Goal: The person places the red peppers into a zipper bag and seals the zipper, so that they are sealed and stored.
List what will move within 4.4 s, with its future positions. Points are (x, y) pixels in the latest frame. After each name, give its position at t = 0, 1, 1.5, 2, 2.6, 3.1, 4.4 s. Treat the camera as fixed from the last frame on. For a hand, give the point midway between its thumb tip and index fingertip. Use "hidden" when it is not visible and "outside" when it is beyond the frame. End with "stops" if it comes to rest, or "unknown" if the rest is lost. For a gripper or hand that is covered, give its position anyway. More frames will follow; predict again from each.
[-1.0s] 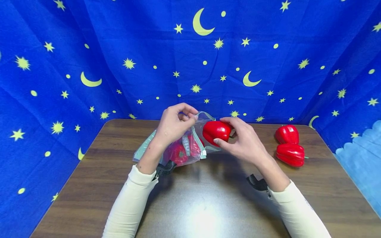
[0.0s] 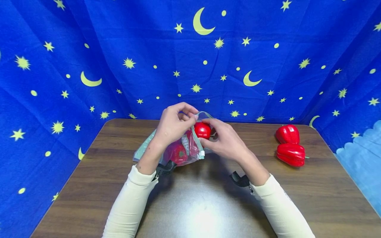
red bell pepper: (201, 131) (194, 143) stops
right hand: (199, 131) (204, 134) (220, 135) (239, 140) (265, 145) (280, 148) (288, 150)

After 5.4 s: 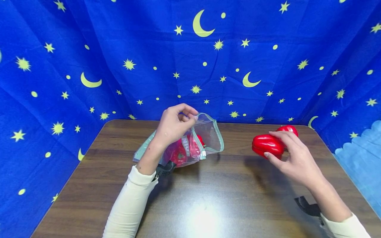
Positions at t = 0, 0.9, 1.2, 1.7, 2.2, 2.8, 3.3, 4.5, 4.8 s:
red bell pepper: (268, 146) (252, 144) (246, 143) (233, 140) (219, 140) (210, 142) (203, 144) hidden hidden
left hand: (195, 116) (196, 117) (196, 117) (197, 117) (197, 118) (200, 120) stops
right hand: (267, 145) (250, 143) (244, 142) (231, 138) (217, 138) (208, 140) (207, 140) (198, 141) (196, 141)

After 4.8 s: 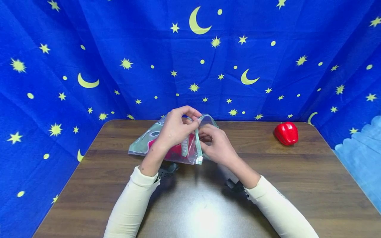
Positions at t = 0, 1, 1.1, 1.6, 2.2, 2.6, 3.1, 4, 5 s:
red bell pepper: (286, 134) (286, 134) (286, 134) (286, 134) (286, 134) (284, 132) (284, 132) (281, 133) (265, 129)
right hand: (194, 140) (216, 136) (222, 135) (250, 132) (271, 127) (278, 125) (279, 127) (280, 129) (268, 127)

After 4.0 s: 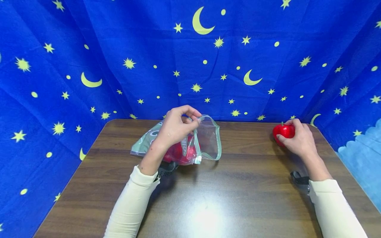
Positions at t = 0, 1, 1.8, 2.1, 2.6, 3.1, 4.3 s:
red bell pepper: (284, 134) (268, 130) (254, 132) (249, 134) (239, 138) (230, 141) (207, 145)
right hand: (283, 130) (270, 128) (255, 130) (249, 134) (240, 139) (229, 142) (210, 144)

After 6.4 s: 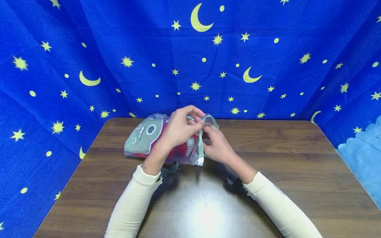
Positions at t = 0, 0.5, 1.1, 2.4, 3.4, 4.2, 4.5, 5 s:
left hand: (201, 120) (199, 119) (201, 120) (200, 120) (201, 117) (209, 121) (213, 132) (224, 161)
right hand: (195, 136) (197, 135) (196, 136) (210, 143) (205, 160) (210, 153) (212, 151) (214, 150)

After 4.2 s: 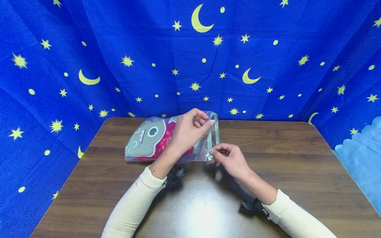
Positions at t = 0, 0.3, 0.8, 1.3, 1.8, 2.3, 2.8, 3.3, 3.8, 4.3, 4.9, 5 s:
clear zipper bag with green cartoon print: (173, 138) (173, 138) (173, 138) (173, 138) (173, 138) (173, 138) (173, 138) (173, 139) (175, 139) (181, 145) stops
left hand: (209, 122) (213, 133) (223, 161) (226, 173) (223, 165) (211, 154) (212, 158) (212, 162) (213, 164) (221, 171) (221, 172) (222, 174)
right hand: (209, 153) (211, 151) (213, 150) (212, 149) (212, 149) (214, 150) (214, 157) (214, 154) (218, 144) (228, 135) (222, 152) (223, 148)

